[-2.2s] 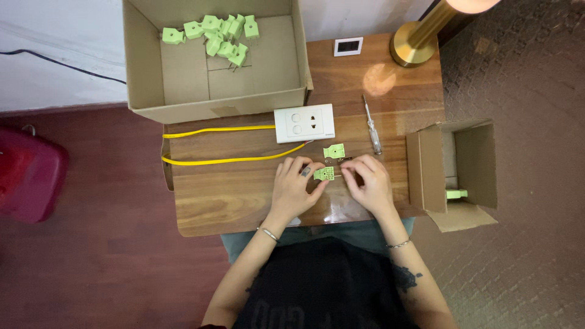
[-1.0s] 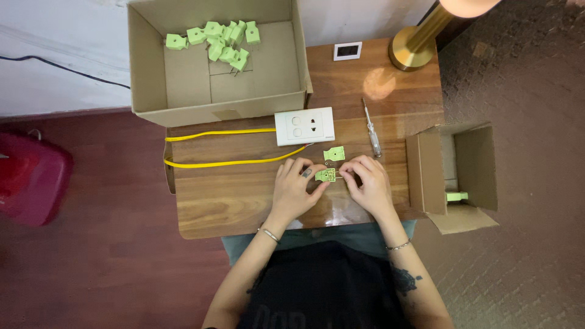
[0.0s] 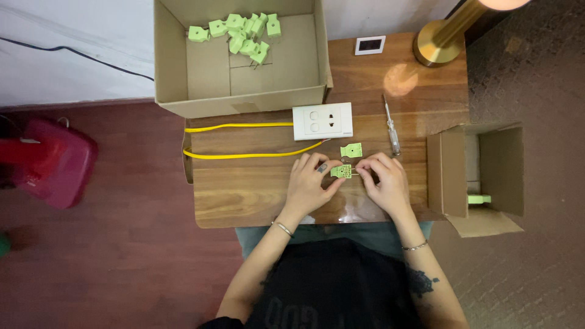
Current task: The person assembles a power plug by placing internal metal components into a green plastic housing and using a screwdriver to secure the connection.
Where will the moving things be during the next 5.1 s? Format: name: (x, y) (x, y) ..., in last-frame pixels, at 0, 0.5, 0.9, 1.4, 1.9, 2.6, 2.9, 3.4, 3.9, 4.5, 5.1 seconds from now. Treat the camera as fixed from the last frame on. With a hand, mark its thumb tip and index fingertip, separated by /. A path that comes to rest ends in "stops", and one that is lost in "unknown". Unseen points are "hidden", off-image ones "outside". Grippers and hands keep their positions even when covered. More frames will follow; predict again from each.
green plug cover: (352, 150) (352, 150) (352, 150) (350, 151) (358, 149) (359, 147) (360, 148) (345, 169) stops
right hand: (357, 170)/(358, 169) (355, 170)/(353, 169) (359, 166)/(355, 162) (355, 156)/(353, 147) (365, 156)/(362, 147) (359, 158)/(367, 141) (360, 159)/(367, 145) (350, 178)/(351, 162) (347, 179)/(348, 164) (346, 178)/(347, 164) (348, 179)/(347, 169)

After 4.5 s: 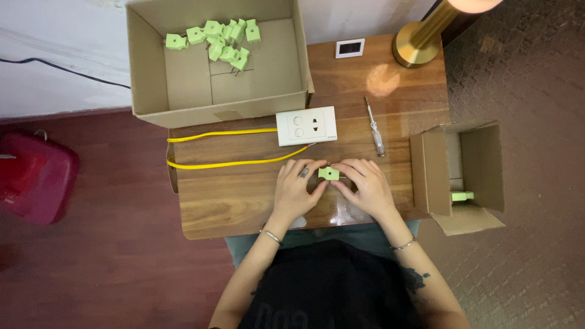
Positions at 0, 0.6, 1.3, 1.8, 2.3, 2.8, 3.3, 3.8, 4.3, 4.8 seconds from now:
left hand: (325, 183)/(325, 163) (328, 185)/(326, 168) (326, 181)/(326, 176) (321, 184)/(319, 180) (318, 170)/(323, 171) (312, 170)/(311, 168) (311, 171)/(308, 169) (325, 178)/(322, 177) (326, 180)/(325, 175) (326, 186)/(325, 182)
right hand: (333, 181)/(333, 168) (334, 183)/(333, 172) (338, 184)/(338, 178) (333, 185)/(335, 171) stops

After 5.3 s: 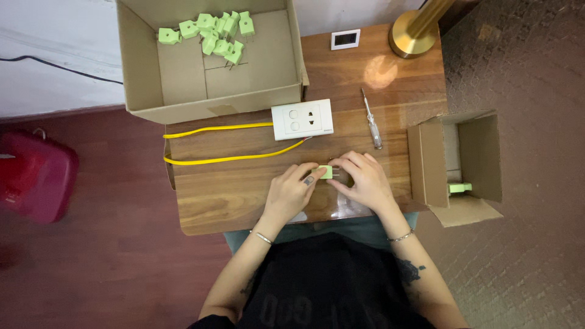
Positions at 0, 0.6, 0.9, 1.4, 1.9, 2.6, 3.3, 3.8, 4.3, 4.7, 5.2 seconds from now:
green plug housing base: (326, 172) (327, 174) (319, 159) (322, 153) stops
clear-handled screwdriver: (371, 120) (371, 120) (371, 120) (371, 120) (371, 120) (371, 120) (371, 120) (372, 121) (361, 169) (345, 170) (343, 170)
left hand: (313, 180)/(321, 174) (319, 179)/(324, 170) (318, 169)/(316, 156) (321, 160)/(320, 154) stops
right hand: (330, 181)/(331, 165) (332, 178)/(332, 166) (341, 165)/(338, 156) (333, 162)/(332, 160) (332, 157)/(333, 159) (324, 158)/(324, 159) (340, 145)/(344, 143) (373, 135)/(382, 134) (365, 172)/(368, 168) (351, 177)/(353, 176) (350, 177)/(350, 175)

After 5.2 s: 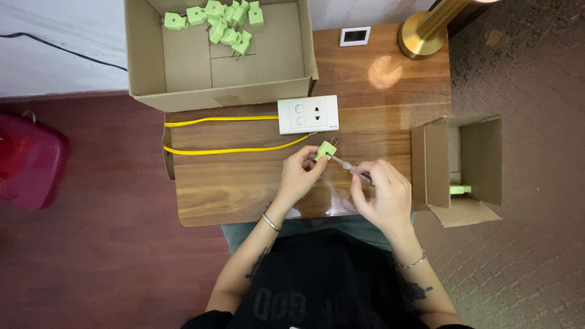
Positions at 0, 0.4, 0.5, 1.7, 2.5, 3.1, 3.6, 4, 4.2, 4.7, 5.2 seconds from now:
right hand: (356, 175)/(356, 173) (356, 173)/(357, 166) (356, 172)/(357, 162) (351, 171)/(352, 164) (354, 166)/(356, 157) (354, 168)/(354, 155) (355, 173)/(353, 166) (354, 174)/(357, 171) (358, 169)/(359, 161) (358, 174)/(362, 170) (353, 174)/(355, 167)

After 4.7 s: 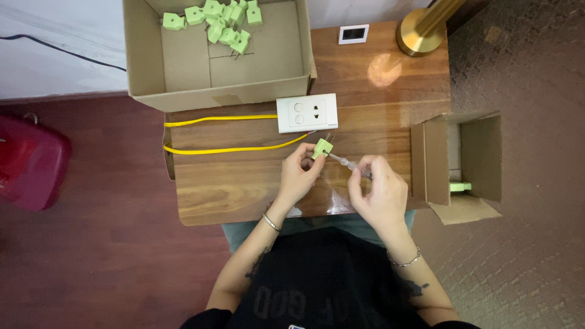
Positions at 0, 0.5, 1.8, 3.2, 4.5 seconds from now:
right hand: (357, 172)/(361, 168) (352, 172)/(354, 166) (351, 177)/(349, 172) (350, 172)/(354, 166) (353, 162)/(356, 162)

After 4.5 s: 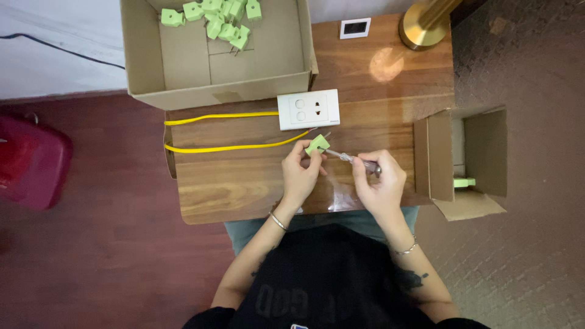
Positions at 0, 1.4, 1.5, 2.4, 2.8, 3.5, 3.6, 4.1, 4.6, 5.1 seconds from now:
green plug housing base: (317, 146) (376, 148) (415, 151) hidden hidden (462, 185) stops
green plug cover: (317, 145) (377, 145) (416, 148) hidden hidden (462, 183) stops
clear-handled screwdriver: (350, 159) (364, 119) (368, 126) stops
whole green plug: (214, 29) (214, 29) (214, 29) (214, 29) (214, 29) (214, 29) (214, 29) (213, 25) (213, 20) (212, 14)
left hand: (316, 152)/(319, 145) (379, 157)/(383, 135) (411, 161)/(418, 141) (464, 182)/(460, 180) (459, 178)/(455, 177) (433, 162)/(442, 134) (406, 61)/(384, 77) (201, 30)/(208, 16) (215, 25)/(210, 20) (230, 14)/(211, 12)
right hand: (355, 159)/(358, 159) (378, 133)/(382, 128) (382, 132)/(384, 127) (391, 138)/(391, 134) stops

